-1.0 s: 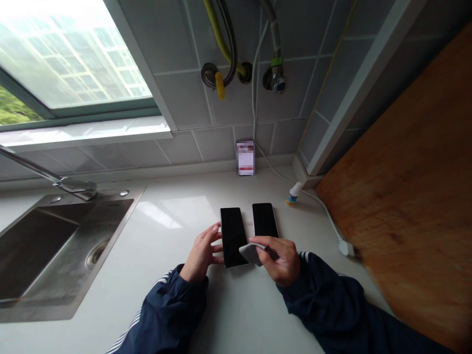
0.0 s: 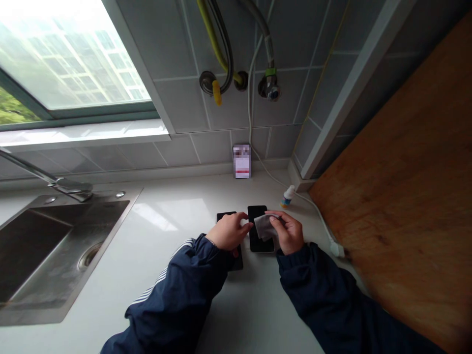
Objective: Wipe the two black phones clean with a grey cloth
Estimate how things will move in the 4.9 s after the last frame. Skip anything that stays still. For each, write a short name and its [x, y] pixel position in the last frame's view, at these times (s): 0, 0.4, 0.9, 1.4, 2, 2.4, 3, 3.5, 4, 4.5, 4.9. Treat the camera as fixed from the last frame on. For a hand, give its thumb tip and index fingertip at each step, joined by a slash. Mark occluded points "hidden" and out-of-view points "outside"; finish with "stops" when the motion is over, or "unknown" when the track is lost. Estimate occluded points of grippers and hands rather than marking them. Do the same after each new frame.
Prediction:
black phone with rounded corners: [260, 228] [261, 227] [270, 223] [255, 237] [268, 262] [264, 260] stops
grey cloth: [265, 226] [263, 228] [269, 226] [260, 239] [293, 226] [268, 236] stops
right hand: [271, 216]/[266, 213] [268, 219]/[263, 216] [273, 216]/[269, 213] [264, 228]/[259, 226] [299, 223]/[295, 219] [274, 251]/[261, 243] [273, 252]/[262, 240] [269, 256]/[262, 231] [266, 261]/[259, 235] [268, 253]/[263, 228] [266, 256]/[258, 233]

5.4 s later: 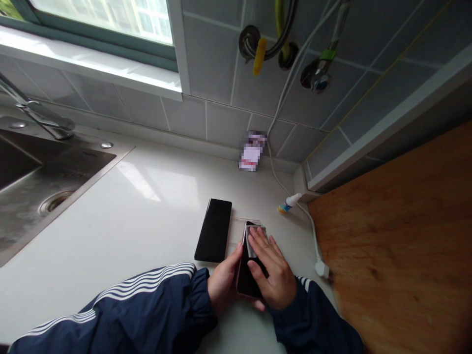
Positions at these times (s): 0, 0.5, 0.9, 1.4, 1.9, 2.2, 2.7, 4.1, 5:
grey cloth: [255, 241] [259, 238] [261, 241] [257, 259] [258, 276] [259, 265] [268, 241] [258, 242] [251, 252]
left hand: [244, 243]/[259, 242] [240, 240]/[269, 254] [235, 238]/[269, 265] [233, 237]/[268, 255] [236, 239]/[264, 247] [235, 240]/[271, 262] [235, 241]/[274, 274] [238, 242]/[273, 260] [236, 239]/[264, 246]
right hand: [251, 263]/[248, 237] [256, 259]/[254, 233] [266, 257]/[255, 243] [271, 291]/[254, 276] [278, 302]/[261, 304] [272, 285]/[260, 284] [277, 258]/[264, 248] [254, 268]/[251, 241] [243, 286]/[238, 255]

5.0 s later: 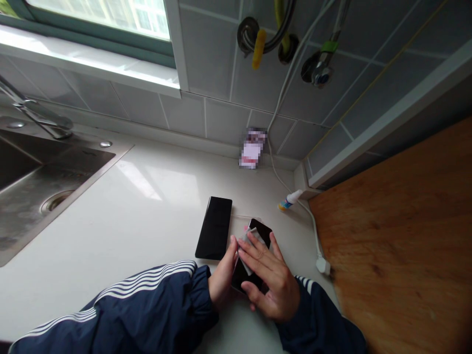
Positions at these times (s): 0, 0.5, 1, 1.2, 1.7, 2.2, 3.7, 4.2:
grey cloth: [251, 249] [263, 236] [249, 255] [253, 248] [259, 239] [257, 240] [244, 263] [248, 254]
left hand: [237, 237]/[265, 243] [237, 241]/[276, 260] [233, 237]/[263, 245] [233, 236]/[269, 252] [234, 235]/[272, 257] [235, 235]/[272, 259] [232, 233]/[262, 249] [231, 233]/[261, 244]
right hand: [244, 283]/[239, 253] [259, 259]/[254, 234] [251, 296]/[241, 268] [256, 271]/[245, 258] [256, 258]/[250, 238] [256, 259]/[249, 239] [246, 316]/[235, 278] [247, 288]/[238, 260]

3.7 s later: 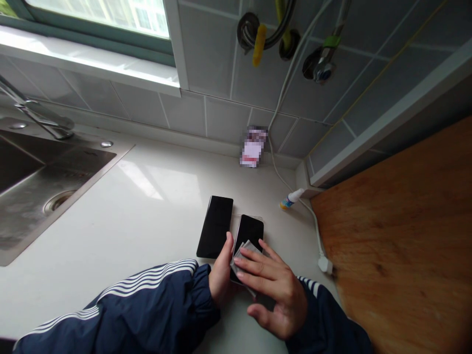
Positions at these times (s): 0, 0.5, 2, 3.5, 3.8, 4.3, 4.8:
black phone with rounded corners: [247, 249] [247, 249] [248, 252] [254, 259] [253, 260] [249, 255] [251, 256]
grey cloth: [246, 263] [250, 253] [259, 244] [259, 241] [259, 241] [252, 261] [267, 237]
left hand: [233, 233]/[264, 249] [232, 232]/[263, 243] [233, 233]/[268, 261] [239, 239]/[272, 252] [241, 238]/[270, 247] [233, 233]/[262, 245] [235, 234]/[272, 261]
right hand: [247, 315]/[237, 278] [249, 287]/[240, 260] [262, 271]/[251, 251] [258, 263]/[250, 242] [258, 261]/[249, 240] [260, 304]/[243, 277] [278, 265]/[262, 237]

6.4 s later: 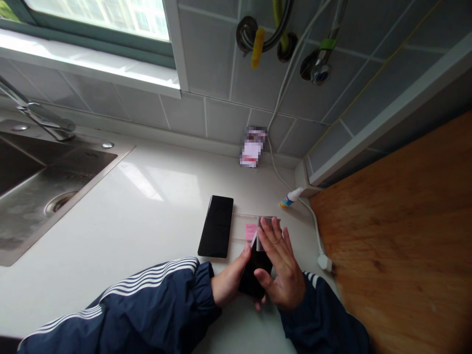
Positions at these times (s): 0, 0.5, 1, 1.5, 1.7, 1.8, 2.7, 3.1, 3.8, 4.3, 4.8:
black phone with rounded corners: [259, 260] [258, 260] [256, 257] [254, 253] [255, 254] [255, 257] [255, 257] [253, 253] stops
grey cloth: [266, 233] [264, 233] [260, 237] [253, 250] [259, 240] [264, 236] [263, 235] [255, 242] [252, 250] [266, 237] [262, 239]
left hand: [250, 243]/[278, 278] [246, 241]/[279, 273] [244, 238]/[277, 274] [236, 233]/[271, 246] [238, 234]/[276, 256] [240, 237]/[278, 260] [240, 237]/[275, 255] [238, 234]/[274, 253] [234, 231]/[265, 239] [233, 231]/[272, 265] [236, 235]/[272, 264]
right hand: [257, 272]/[260, 229] [255, 268]/[256, 229] [258, 276]/[251, 237] [254, 290]/[242, 262] [257, 270]/[248, 241] [260, 265]/[253, 235] [257, 268]/[253, 234] [253, 273]/[246, 244] [248, 287]/[242, 250] [271, 263]/[258, 240] [263, 272]/[254, 242]

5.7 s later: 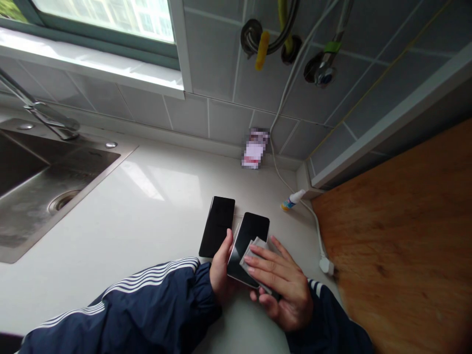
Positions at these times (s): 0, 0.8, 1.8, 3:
black phone with rounded corners: [249, 250] [252, 254] [257, 261] [255, 254]
grey cloth: [256, 259] [259, 257] [272, 236] [247, 263]
left hand: [233, 230]/[265, 246] [236, 233]/[273, 252] [239, 237]/[274, 283] [234, 232]/[273, 257]
right hand: [260, 299]/[247, 272] [264, 307]/[250, 274] [266, 262]/[263, 235] [244, 318]/[236, 279]

